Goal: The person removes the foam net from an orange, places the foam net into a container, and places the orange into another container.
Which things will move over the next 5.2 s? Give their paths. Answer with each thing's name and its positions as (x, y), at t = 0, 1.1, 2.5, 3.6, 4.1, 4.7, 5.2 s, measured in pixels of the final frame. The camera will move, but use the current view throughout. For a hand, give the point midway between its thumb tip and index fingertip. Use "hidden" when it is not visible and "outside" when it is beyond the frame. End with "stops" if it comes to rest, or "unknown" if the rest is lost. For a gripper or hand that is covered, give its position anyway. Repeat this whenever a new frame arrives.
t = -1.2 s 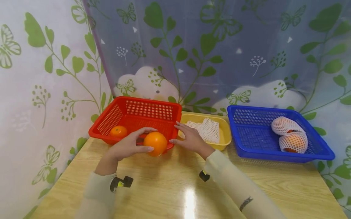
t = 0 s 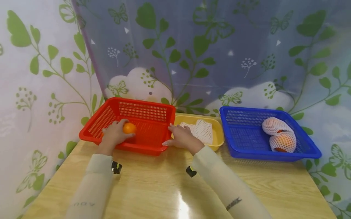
orange: (129, 129) (130, 136) (127, 136) (125, 139) stops
left hand: (134, 127) (136, 132) (136, 131) (134, 119) (159, 119) (200, 126) (223, 130)

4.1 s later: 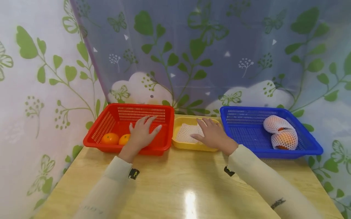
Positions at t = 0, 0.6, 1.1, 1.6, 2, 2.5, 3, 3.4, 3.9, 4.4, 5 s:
orange: (285, 141) (285, 141) (285, 141) (285, 141) (282, 141) (281, 140) (279, 139) (275, 137) (272, 133) (265, 129) (243, 136)
white foam net: (285, 139) (285, 139) (285, 139) (285, 139) (277, 141) (276, 139) (275, 138) (270, 137) (267, 132) (259, 128) (240, 134)
left hand: (160, 121) (200, 127) (222, 129) unknown
right hand: (194, 126) (233, 119) (262, 121) (280, 126) (279, 132) (280, 134) (276, 135) (274, 130) (271, 124) (265, 123) (246, 133)

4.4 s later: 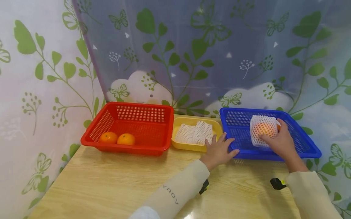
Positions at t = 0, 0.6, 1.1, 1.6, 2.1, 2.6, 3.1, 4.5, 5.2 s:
orange: (265, 131) (244, 138) (222, 144) (205, 156) (192, 169) (192, 173) stops
white foam net: (263, 131) (246, 136) (223, 142) (204, 157) (191, 172) (191, 175) (191, 174) stops
right hand: (264, 125) (246, 134) (226, 141) (211, 151) (196, 163) (195, 164) (195, 165) (193, 162) (193, 162)

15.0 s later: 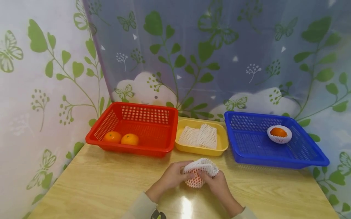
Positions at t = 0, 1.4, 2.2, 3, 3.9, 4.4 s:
white foam net: (200, 170) (197, 167) (201, 169) (201, 168) (200, 165) (201, 162)

